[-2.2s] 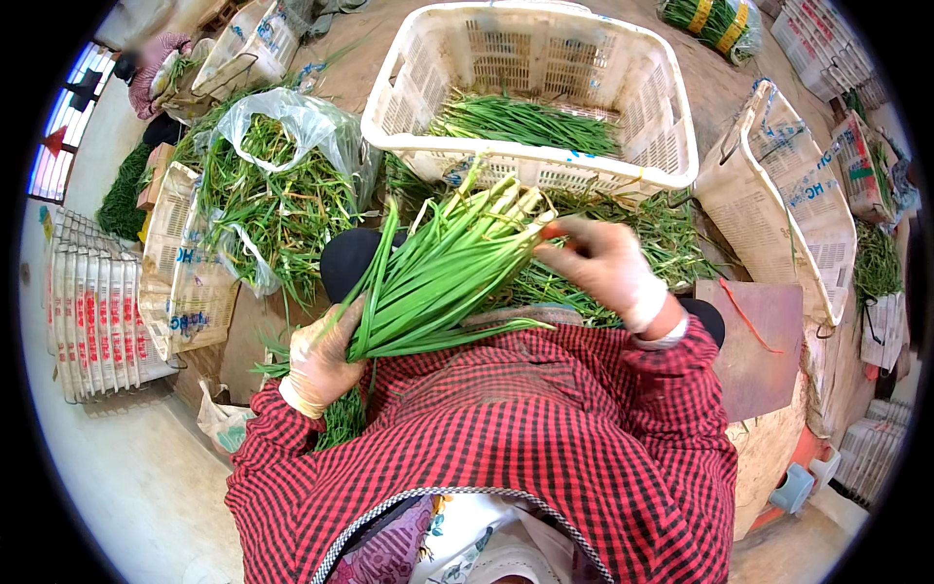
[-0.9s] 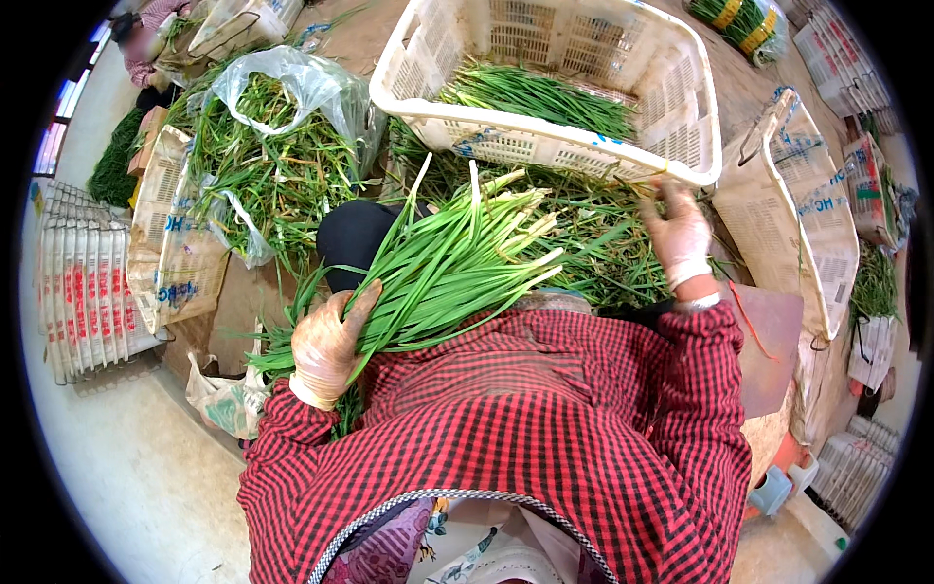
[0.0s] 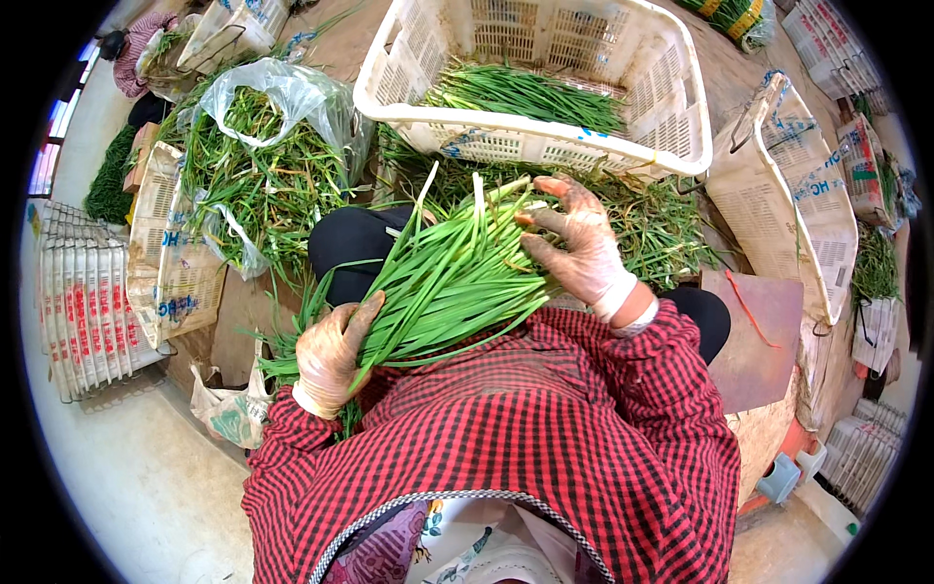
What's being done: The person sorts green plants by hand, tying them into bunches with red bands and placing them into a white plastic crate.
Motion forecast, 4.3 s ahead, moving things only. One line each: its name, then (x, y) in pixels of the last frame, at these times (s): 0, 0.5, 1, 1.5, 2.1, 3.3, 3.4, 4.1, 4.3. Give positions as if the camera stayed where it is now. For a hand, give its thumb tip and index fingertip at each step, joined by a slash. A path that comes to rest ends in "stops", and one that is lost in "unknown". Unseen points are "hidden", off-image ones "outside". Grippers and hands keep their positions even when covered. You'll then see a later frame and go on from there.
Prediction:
bunch of green garlic chives: (445, 285) (453, 318) (453, 322) (458, 323) (455, 327) (465, 330) stops
left hand: (376, 349)/(380, 291) (367, 372)/(388, 320) (372, 364)/(394, 321) (373, 363)/(396, 320) (369, 367)/(390, 323) (374, 365)/(407, 330) (370, 365)/(404, 333) (368, 361)/(400, 335) (377, 351)/(414, 333)
right hand: (527, 243)/(525, 220) (587, 226)/(594, 220) (506, 235)/(514, 229) (542, 278)/(538, 272) (657, 234)/(660, 222) (603, 235)/(599, 233) (639, 208)/(636, 203) (523, 273)/(537, 267) (561, 265)/(575, 259)

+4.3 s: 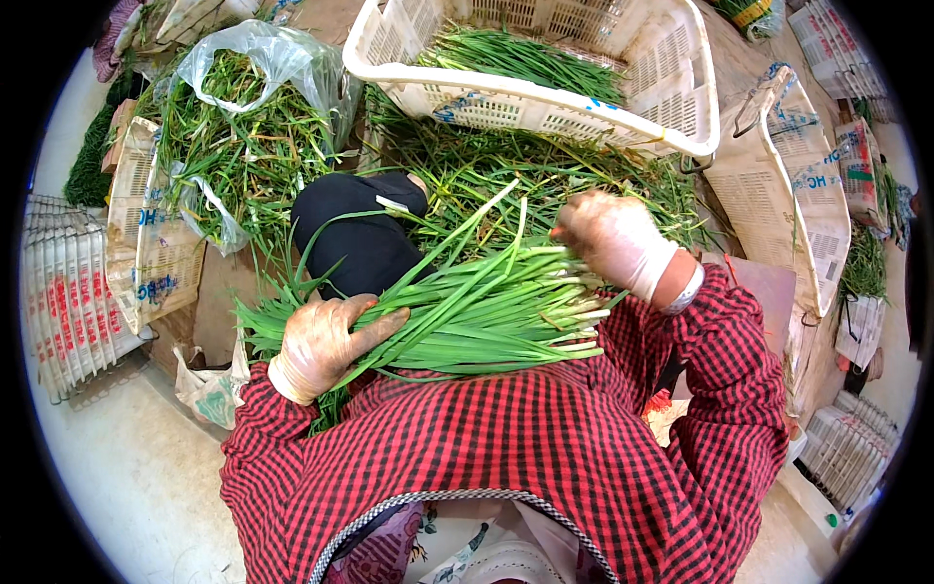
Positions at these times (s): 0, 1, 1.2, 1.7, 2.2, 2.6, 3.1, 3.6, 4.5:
bunch of green garlic chives: (464, 312) (457, 306) (455, 304) (452, 308) (446, 299) (448, 306) (448, 303) (424, 278) (435, 271)
left hand: (366, 331)/(406, 310) (362, 341)/(393, 311) (362, 340)/(391, 311) (359, 338)/(387, 312) (350, 338)/(378, 294) (352, 338)/(380, 305) (353, 338)/(382, 301) (336, 327)/(353, 279) (354, 322)/(367, 273)
right hand: (561, 239)/(576, 233) (569, 237)/(568, 226) (672, 170)/(675, 160) (549, 217)/(545, 216) (557, 281)/(560, 267) (561, 310)/(564, 292) (556, 312)/(564, 295) (704, 200)/(712, 188) (589, 237)/(590, 232)

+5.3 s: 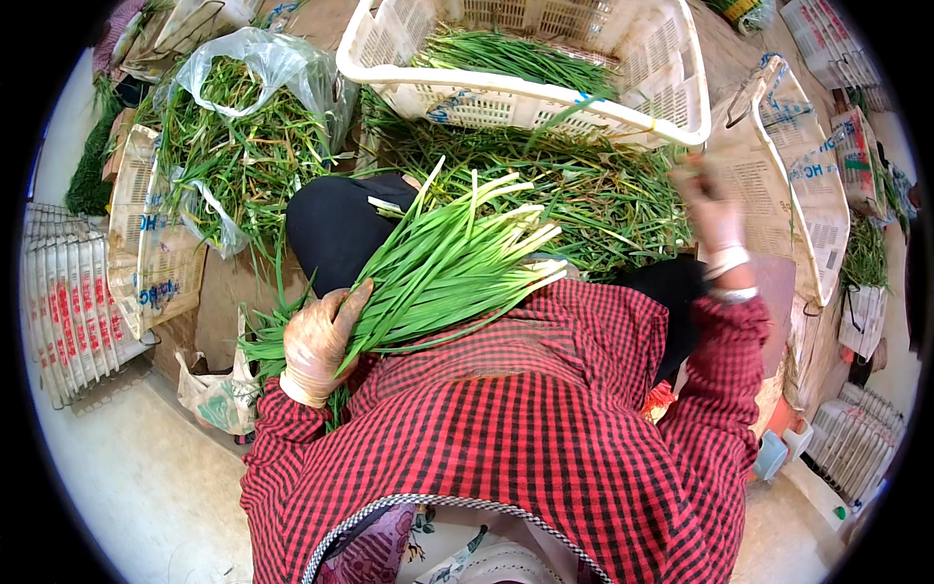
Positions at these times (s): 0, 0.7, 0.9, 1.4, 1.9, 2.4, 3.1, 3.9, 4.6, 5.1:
bunch of green garlic chives: (433, 273) (429, 271) (424, 269) (432, 230) (442, 250) (459, 282) (465, 279) (442, 248) (442, 247) (434, 247)
left hand: (358, 331)/(370, 279) (361, 331)/(375, 273) (366, 326)/(383, 266) (376, 335)/(397, 284) (362, 357)/(379, 334) (376, 377)/(404, 329) (380, 377)/(411, 309) (387, 353)/(403, 307) (391, 348)/(405, 313) (391, 355)/(394, 303)
right hand: (672, 176)/(682, 164) (489, 257)/(503, 239) (440, 276)/(440, 283) (698, 210)/(688, 194) (572, 182)/(570, 164) (517, 224)/(504, 203) (581, 220)/(574, 194) (555, 207)/(556, 197) (560, 197)/(553, 213) (691, 138)/(701, 130)

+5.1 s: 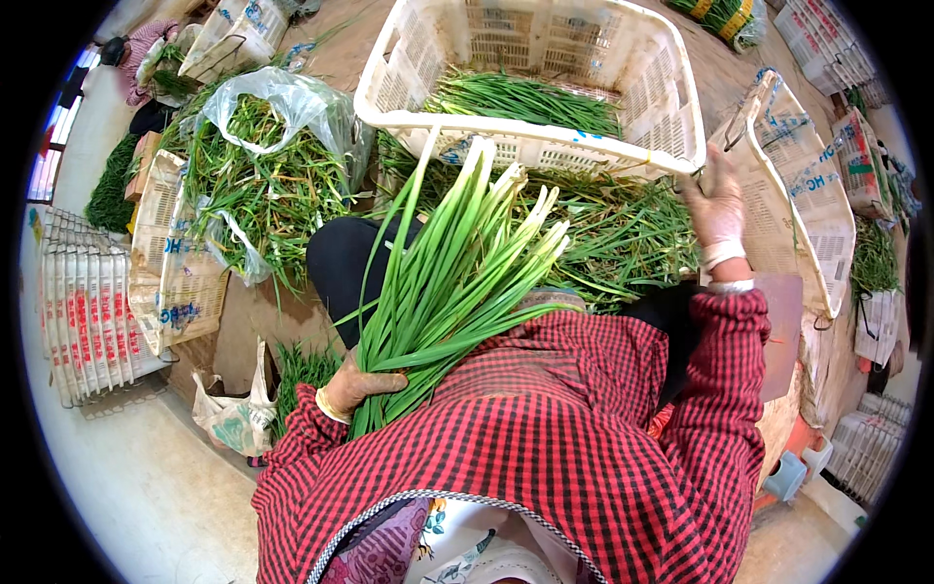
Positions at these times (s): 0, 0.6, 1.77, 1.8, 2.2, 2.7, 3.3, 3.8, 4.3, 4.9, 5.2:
bunch of green garlic chives: (445, 282) (448, 281) (447, 269) (448, 269) (453, 278) (473, 283) (441, 276) (429, 298) (459, 314) (443, 292) (438, 292)
left hand: (405, 382)/(409, 334) (406, 383)/(411, 329) (412, 366)/(420, 316) (410, 366)/(419, 316) (414, 381)/(422, 322) (420, 392)/(436, 313) (387, 373)/(409, 335) (373, 398)/(392, 348) (384, 412)/(412, 350) (386, 394)/(403, 341) (377, 399)/(397, 335)
right hand: (684, 164)/(693, 154) (593, 144)/(589, 149) (717, 207)/(705, 189) (719, 194)/(703, 174) (510, 216)/(510, 202) (711, 184)/(692, 185) (706, 186)/(702, 186) (581, 203)/(584, 150) (577, 221)/(580, 211) (521, 228)/(516, 241) (654, 176)/(646, 178)

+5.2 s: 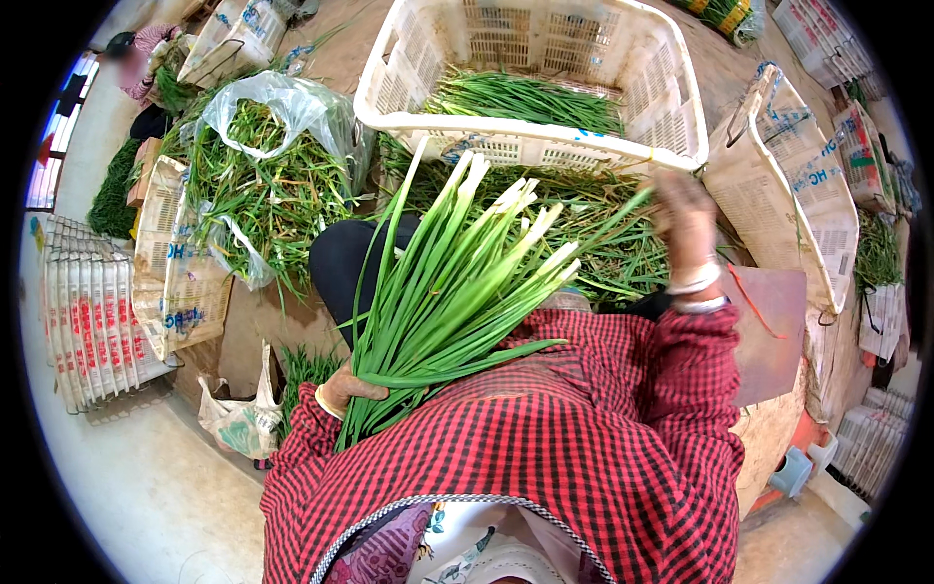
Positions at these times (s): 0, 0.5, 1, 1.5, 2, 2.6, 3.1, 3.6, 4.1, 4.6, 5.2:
bunch of green garlic chives: (442, 292) (449, 304) (424, 279) (427, 275) (418, 270) (424, 272) (409, 263) (388, 264) (454, 226) (617, 175) (599, 249)
left hand: (382, 400)/(402, 335) (380, 407)/(408, 342) (371, 380)/(405, 320) (383, 384)/(416, 328) (360, 356)/(406, 336) (371, 364)/(415, 330) (354, 363)/(398, 340) (345, 365)/(387, 333) (436, 334)/(456, 266) (594, 311)/(614, 281) (530, 276)/(546, 268)
right hand: (657, 176)/(650, 177) (543, 235)/(533, 232) (710, 165)/(714, 161) (519, 196)/(526, 189) (669, 167)/(660, 156) (593, 161)/(577, 178) (569, 217)/(564, 201) (602, 226)/(646, 192) (549, 262)/(472, 233) (641, 201)/(573, 175) (596, 284)/(584, 239)

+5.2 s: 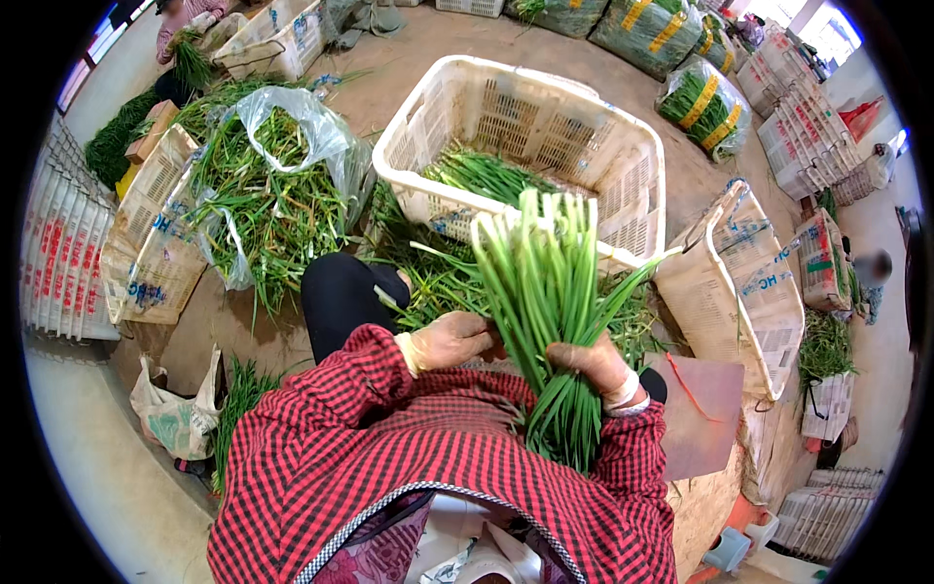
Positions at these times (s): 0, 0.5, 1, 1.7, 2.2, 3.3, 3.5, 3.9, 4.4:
bunch of green garlic chives: (558, 321) (584, 339) (536, 325) (499, 323) (514, 335) (511, 348) (514, 345) (498, 295) (423, 200)
left hand: (493, 337)/(507, 335) (525, 386)/(523, 371) (533, 337)/(517, 233) (476, 219)/(492, 198) (492, 221)/(513, 209) (532, 256)/(545, 238) (534, 256)/(543, 248) (512, 163)/(521, 160) (324, 54)/(336, 47)
right hand: (551, 349)/(546, 312) (599, 336)/(584, 331) (512, 352)/(571, 288) (505, 364)/(533, 302) (548, 288)/(545, 268) (537, 273)/(536, 276) (547, 270)/(547, 272) (536, 277)/(538, 233) (582, 349)/(590, 338)

